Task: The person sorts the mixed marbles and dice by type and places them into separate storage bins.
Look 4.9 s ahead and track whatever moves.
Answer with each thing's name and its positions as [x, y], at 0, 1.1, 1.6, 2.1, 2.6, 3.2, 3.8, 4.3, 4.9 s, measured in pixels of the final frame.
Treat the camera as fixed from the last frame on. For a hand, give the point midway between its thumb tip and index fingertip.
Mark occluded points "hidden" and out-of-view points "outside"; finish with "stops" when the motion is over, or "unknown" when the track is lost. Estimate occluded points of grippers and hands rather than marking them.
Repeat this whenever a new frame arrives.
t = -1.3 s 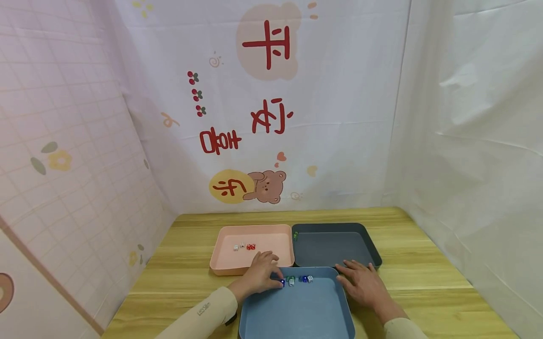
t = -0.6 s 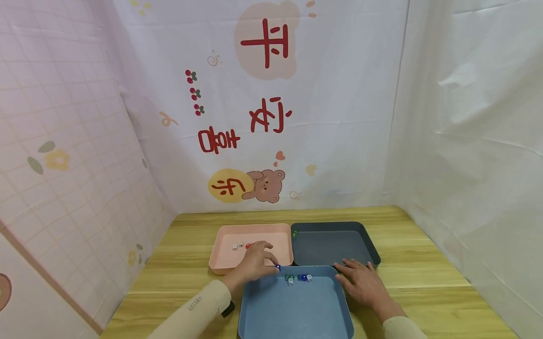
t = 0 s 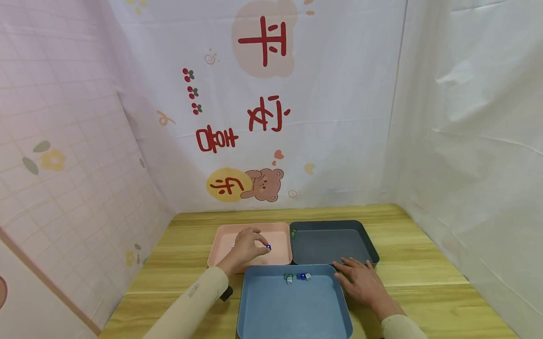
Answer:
blue die: [269, 247] [257, 236] [262, 248] stops
left hand: [269, 251] [258, 240] [258, 237] [260, 236] [264, 237] [273, 246] [281, 262] [286, 276] [286, 281]

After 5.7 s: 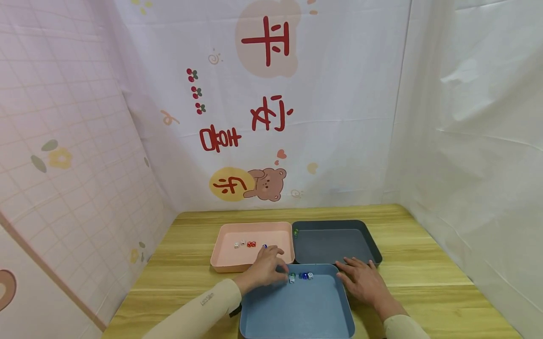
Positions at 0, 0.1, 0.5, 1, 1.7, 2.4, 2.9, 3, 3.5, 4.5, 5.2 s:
green marble: [288, 273] [289, 270] [293, 255] [304, 242] [311, 234] [300, 232] stops
left hand: [288, 278] [289, 275] [292, 260] [305, 246] [314, 238] [304, 231] [296, 233] [296, 235] [292, 245] [291, 267] [290, 277]

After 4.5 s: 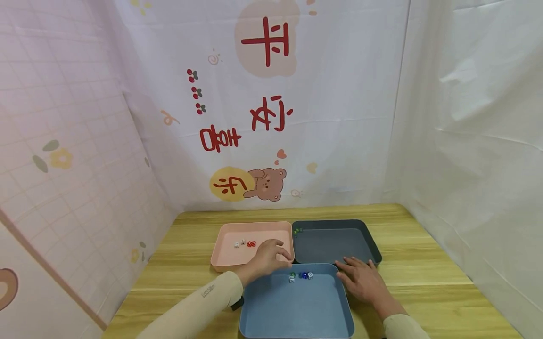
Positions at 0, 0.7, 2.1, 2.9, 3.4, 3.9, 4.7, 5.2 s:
left hand: [292, 266] [291, 276] [256, 273] [248, 283] stops

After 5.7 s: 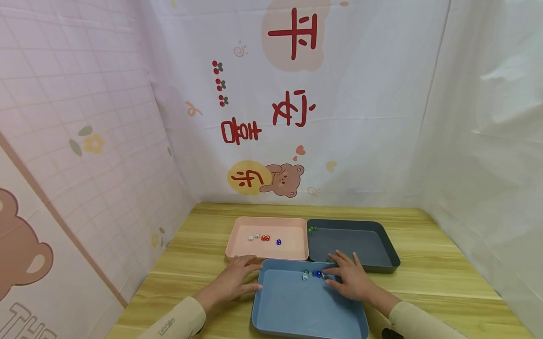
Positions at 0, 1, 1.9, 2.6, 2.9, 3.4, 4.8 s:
clear white die: [324, 275] [326, 276] [305, 236] [287, 247] stops
right hand: [327, 279] [328, 280] [307, 241] [296, 232] [305, 235] [313, 247] [327, 276]

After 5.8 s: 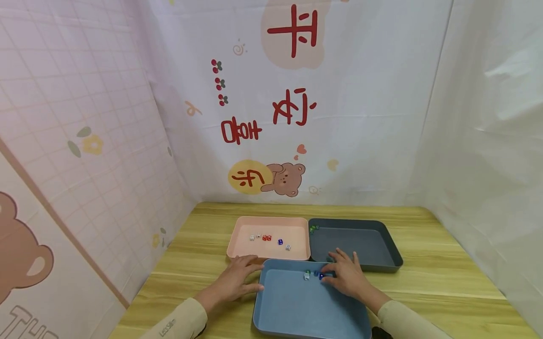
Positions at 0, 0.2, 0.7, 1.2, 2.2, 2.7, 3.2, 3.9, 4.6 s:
blue die: [321, 276] [321, 276] [323, 273] [315, 253] [301, 239] [292, 246] stops
right hand: [324, 279] [324, 280] [325, 277] [317, 259] [302, 243] [306, 235] [328, 241] [351, 258] [357, 271]

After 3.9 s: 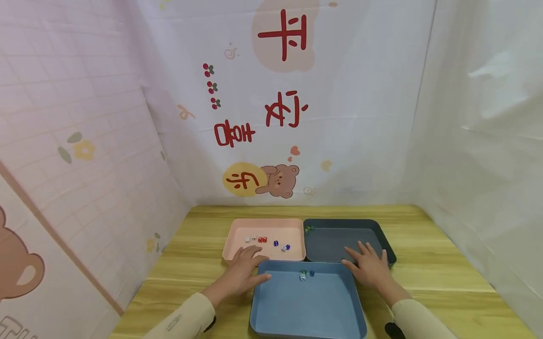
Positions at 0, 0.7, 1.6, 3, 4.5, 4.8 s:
clear white die: [302, 277] [302, 277] [302, 277] [303, 276] [304, 271] [303, 264]
left hand: [269, 270] [296, 263] [306, 269] [305, 280] [305, 275] [303, 268]
right hand: [346, 257] [351, 269] stops

